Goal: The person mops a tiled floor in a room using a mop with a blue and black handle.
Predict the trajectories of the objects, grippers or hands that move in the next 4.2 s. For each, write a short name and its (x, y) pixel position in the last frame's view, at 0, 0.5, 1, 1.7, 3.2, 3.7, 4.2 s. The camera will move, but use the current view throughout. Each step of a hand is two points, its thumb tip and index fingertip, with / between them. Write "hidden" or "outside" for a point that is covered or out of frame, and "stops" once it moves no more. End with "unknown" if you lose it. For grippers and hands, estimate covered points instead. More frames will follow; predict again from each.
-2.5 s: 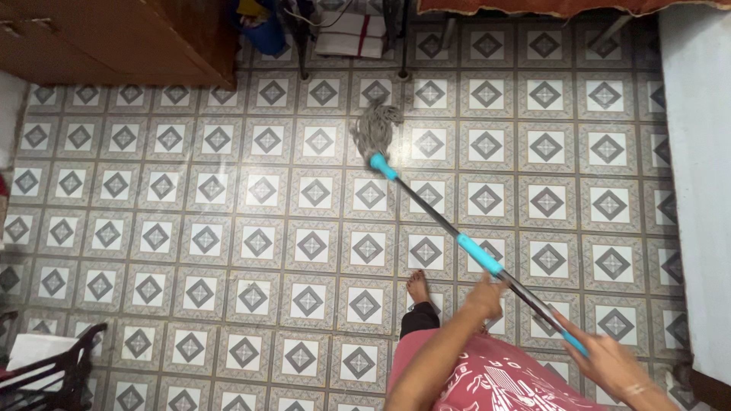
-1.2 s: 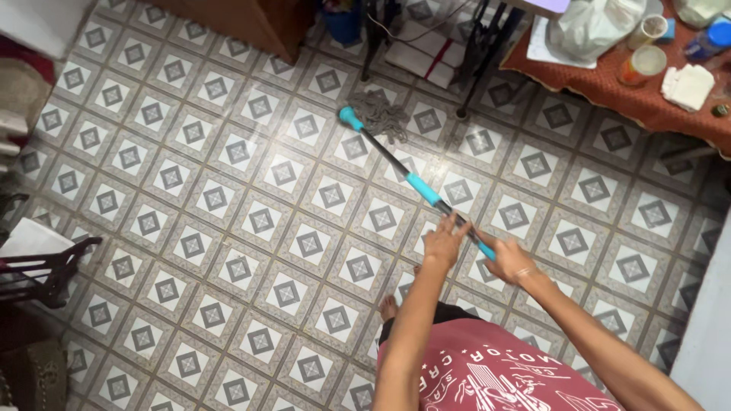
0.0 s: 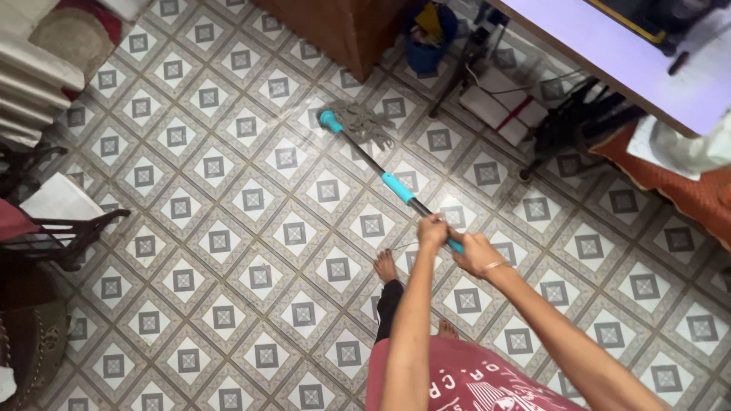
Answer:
blue and black string mop: (382, 174) (356, 154) (328, 106) (277, 53) outside outside outside
left hand: (448, 223)/(443, 213) (429, 212)/(400, 200) (399, 148)/(397, 151) (349, 93)/(347, 95) (265, 3)/(261, 6) outside (282, 8)/(276, 9)
right hand: (456, 252)/(448, 227) (433, 234)/(428, 209) (398, 159)/(393, 144) (341, 93)/(338, 77) outside outside (265, 4)/outside

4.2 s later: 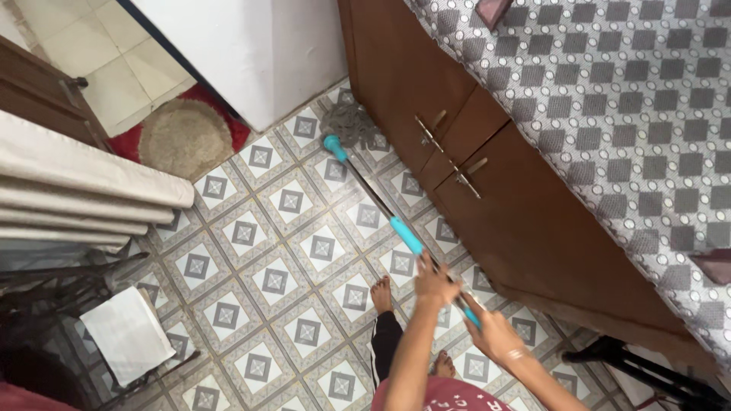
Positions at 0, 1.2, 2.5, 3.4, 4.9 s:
blue and black string mop: (389, 216) (347, 180) (340, 201) (375, 233) (355, 226)
left hand: (461, 282)/(444, 262) (407, 245)/(411, 236) (417, 245)/(421, 235) (476, 296)/(475, 292) (430, 244)/(426, 253)
right hand: (467, 321)/(466, 291) (411, 259)/(410, 235) (428, 271)/(421, 247) (496, 321)/(490, 293) (487, 290)/(469, 255)

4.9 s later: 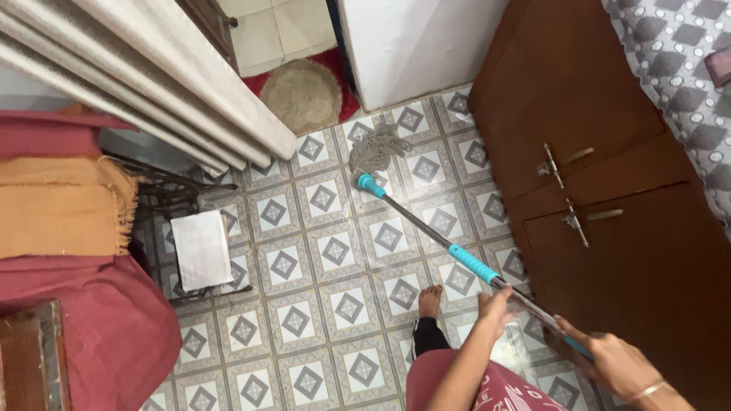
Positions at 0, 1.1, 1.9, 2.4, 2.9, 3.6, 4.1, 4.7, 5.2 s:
blue and black string mop: (442, 240) (371, 203) (396, 249) (336, 212) (360, 247) (333, 224) (295, 194) (317, 216) (265, 196)
left hand: (509, 284)/(500, 290) (435, 241)/(404, 233) (478, 284)/(478, 284) (400, 244)/(376, 234) (445, 280)/(399, 267) (412, 250)/(381, 240) (368, 212)/(351, 213) (399, 237)/(365, 241) (339, 214)/(311, 215)
right hand: (571, 356)/(560, 314) (462, 277)/(446, 247) (518, 335)/(492, 298) (422, 277)/(410, 252) (464, 327)/(450, 294) (431, 283)/(419, 255) (379, 238)/(369, 216) (421, 267)/(405, 243) (351, 240)/(339, 218)

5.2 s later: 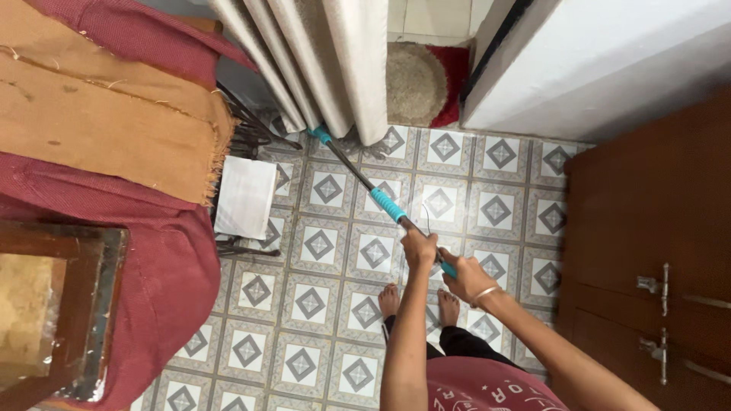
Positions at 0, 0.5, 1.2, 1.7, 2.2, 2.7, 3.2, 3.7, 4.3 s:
blue and black string mop: (371, 188) (368, 219) (351, 211) (346, 205) (363, 276) (380, 318) (338, 246) (334, 235) (365, 324)
left hand: (434, 235)/(403, 222) (433, 279)/(394, 254) (410, 271)/(374, 244) (397, 260)/(362, 243) (412, 334)/(381, 304) (426, 385)/(393, 358) (376, 310)/(356, 286) (371, 310)/(345, 276) outside/(398, 397)
right hand: (448, 275)/(442, 246) (442, 324)/(440, 292) (415, 317)/(419, 290) (397, 301)/(403, 273) outside/(423, 379) outside (369, 365)/(373, 333) (359, 354)/(366, 326) outside

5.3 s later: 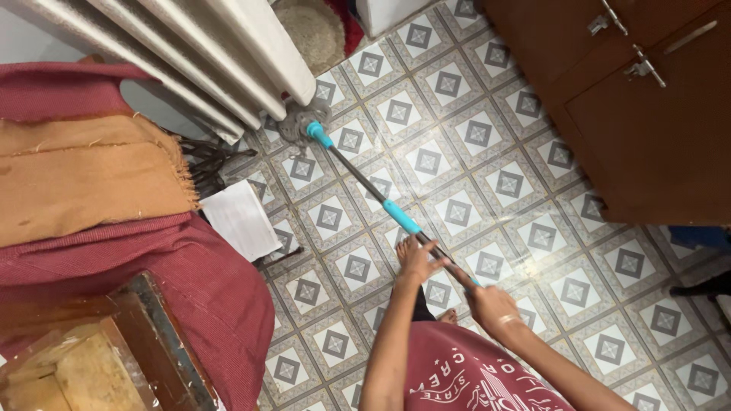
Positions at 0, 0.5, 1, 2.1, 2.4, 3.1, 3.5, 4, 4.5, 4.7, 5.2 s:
blue and black string mop: (383, 201) (379, 188) (432, 252) (395, 183) (419, 221) (446, 249) (411, 143) (447, 227) (446, 275) (457, 232) (462, 137)
left hand: (447, 262)/(437, 241) (439, 241)/(435, 231) (505, 318)/(477, 294) (441, 234)/(417, 222) (461, 266)/(424, 255) (479, 306)/(446, 281) (437, 206)/(423, 198) (498, 322)/(496, 324) (492, 388)/(485, 384) (486, 326)/(481, 324) (468, 209)/(459, 195)
right hand: (468, 294)/(453, 264) (465, 277)/(446, 247) (531, 398)/(531, 352) (463, 284)/(461, 249) (505, 344)/(507, 310) (510, 397)/(512, 359) (453, 240)/(452, 214) (496, 377)/(506, 340) unknown

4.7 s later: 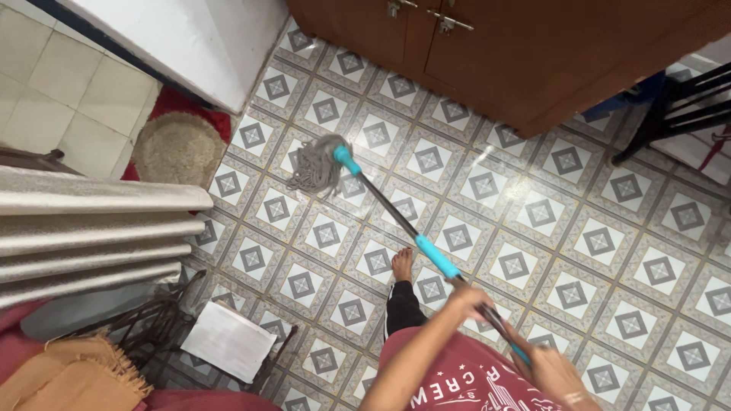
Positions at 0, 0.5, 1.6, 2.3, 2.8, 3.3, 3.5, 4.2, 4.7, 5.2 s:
blue and black string mop: (415, 235) (358, 161) (411, 198) (392, 164) (457, 224) (416, 165) (390, 135) (448, 218) (408, 163) (358, 95)
left hand: (494, 297)/(490, 297) (411, 208)/(398, 200) (465, 261)/(434, 239) (451, 217)/(421, 203) (519, 296)/(483, 270) (458, 222)/(442, 208) (434, 195)/(423, 190) (521, 304)/(476, 266) (467, 233)/(439, 207) (409, 147)/(404, 144)
right hand: (510, 355)/(505, 320) (431, 246)/(421, 219) (484, 313)/(480, 281) (468, 258)/(462, 229) (545, 354)/(547, 321) (471, 268)/(467, 238) (443, 228)/(436, 202) (527, 345)/(526, 304) (486, 267)/(472, 231) (419, 168)/(417, 166)

